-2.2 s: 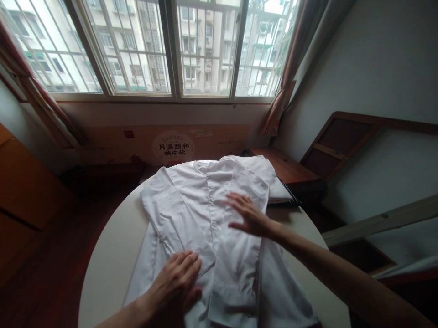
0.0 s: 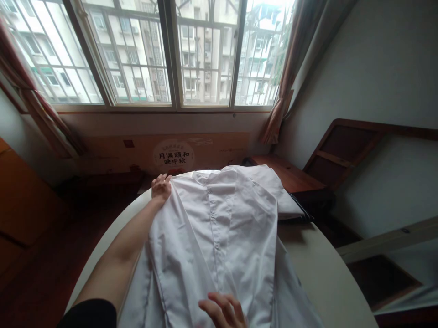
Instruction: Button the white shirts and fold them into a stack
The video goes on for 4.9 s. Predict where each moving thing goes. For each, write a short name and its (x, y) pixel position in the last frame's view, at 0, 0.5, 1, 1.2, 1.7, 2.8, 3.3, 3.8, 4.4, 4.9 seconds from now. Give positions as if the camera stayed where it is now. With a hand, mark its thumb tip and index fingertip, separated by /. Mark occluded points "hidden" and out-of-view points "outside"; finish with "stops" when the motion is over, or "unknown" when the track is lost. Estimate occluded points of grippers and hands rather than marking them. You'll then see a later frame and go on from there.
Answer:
white button-up shirt: (216, 251) (215, 259) (214, 260) (214, 261) (214, 265) (208, 266) (222, 277) (215, 267) (211, 250) (211, 252)
left hand: (171, 185)/(171, 177) (174, 192)/(168, 186) unknown

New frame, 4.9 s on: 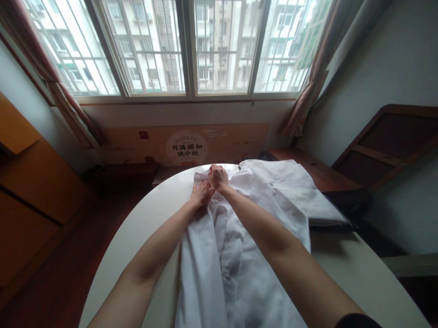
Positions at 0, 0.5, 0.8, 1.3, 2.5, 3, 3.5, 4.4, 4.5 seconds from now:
white button-up shirt: (229, 253) (228, 256) (226, 256) (233, 258) (226, 280) (222, 299) (221, 311) (217, 274) (220, 255)
left hand: (214, 188)/(211, 185) (197, 182)/(197, 178) (206, 183)/(205, 178) (207, 183)/(205, 179) (225, 225)/(222, 218) (235, 255)/(227, 237) (222, 248)/(213, 231) (216, 223)/(218, 214) (220, 191)/(224, 182)
right hand: (211, 170)/(210, 171) (206, 192)/(205, 188) (188, 241)/(192, 213) outside (249, 257)/(247, 233) outside outside (228, 272)/(225, 253) (236, 189)/(242, 180)

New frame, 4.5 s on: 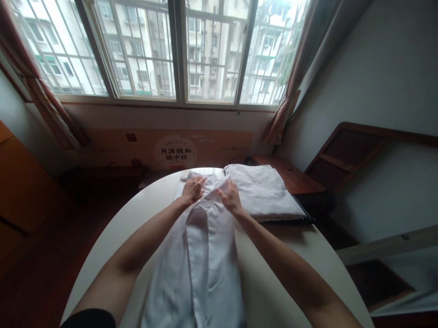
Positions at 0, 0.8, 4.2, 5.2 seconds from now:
white button-up shirt: (202, 248) (205, 240) (213, 246) (209, 255)
right hand: (218, 189)/(224, 181) (205, 193)/(209, 185) (235, 206)/(235, 200) (224, 293)/(225, 252)

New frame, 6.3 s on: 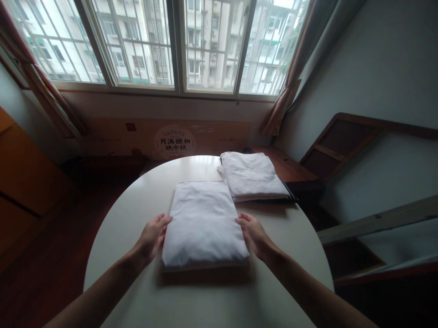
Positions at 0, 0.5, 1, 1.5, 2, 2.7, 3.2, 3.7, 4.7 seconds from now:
white button-up shirt: (204, 225) (213, 201) (252, 176) (255, 175) (256, 174) (256, 174) (256, 174) (254, 174) (223, 207)
left hand: (174, 216)/(171, 213) (192, 202)/(194, 193) (245, 183)/(234, 177) (211, 189)/(211, 190) (192, 273)/(201, 223) unknown
right hand: (235, 219)/(233, 213) (243, 180)/(234, 172) (276, 178)/(277, 176) (287, 188)/(290, 186) (247, 278)/(231, 231) unknown

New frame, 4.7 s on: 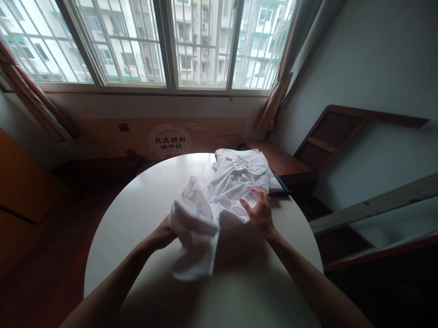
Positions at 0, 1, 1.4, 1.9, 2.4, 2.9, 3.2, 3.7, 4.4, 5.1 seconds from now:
white button-up shirt: (218, 202) (202, 239) (203, 238) (196, 235) (201, 233) (199, 235) (201, 236) (200, 238) stops
left hand: (190, 229)/(192, 224) (203, 204)/(198, 201) (194, 201)/(191, 206) (180, 203)/(179, 204) (203, 190)/(198, 181) (193, 186)/(192, 188) (205, 201)/(203, 201) (204, 198)/(202, 200) (203, 198)/(201, 200) (204, 201)/(206, 200)
right hand: (242, 202)/(248, 193) (237, 221)/(233, 226) (219, 193)/(222, 195) (205, 184)/(204, 185) (213, 181)/(212, 183) (218, 180)/(218, 182) (216, 183)/(218, 182) (204, 201)/(203, 201) (204, 199)/(202, 201) (206, 197)/(206, 201)

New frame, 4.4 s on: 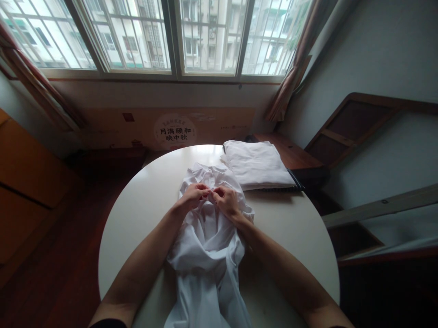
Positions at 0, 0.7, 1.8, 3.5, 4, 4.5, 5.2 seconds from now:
left hand: (212, 192)/(210, 193) (213, 195)/(215, 194) (202, 211)/(189, 211) (181, 214)/(174, 214) (208, 201)/(207, 204) (207, 199)/(207, 203) (207, 199)/(209, 197)
right hand: (213, 193)/(211, 195) (216, 191)/(215, 195) (225, 226)/(225, 227) (279, 188)/(272, 183) (209, 204)/(208, 204) (209, 200)/(209, 203) (211, 200)/(207, 201)

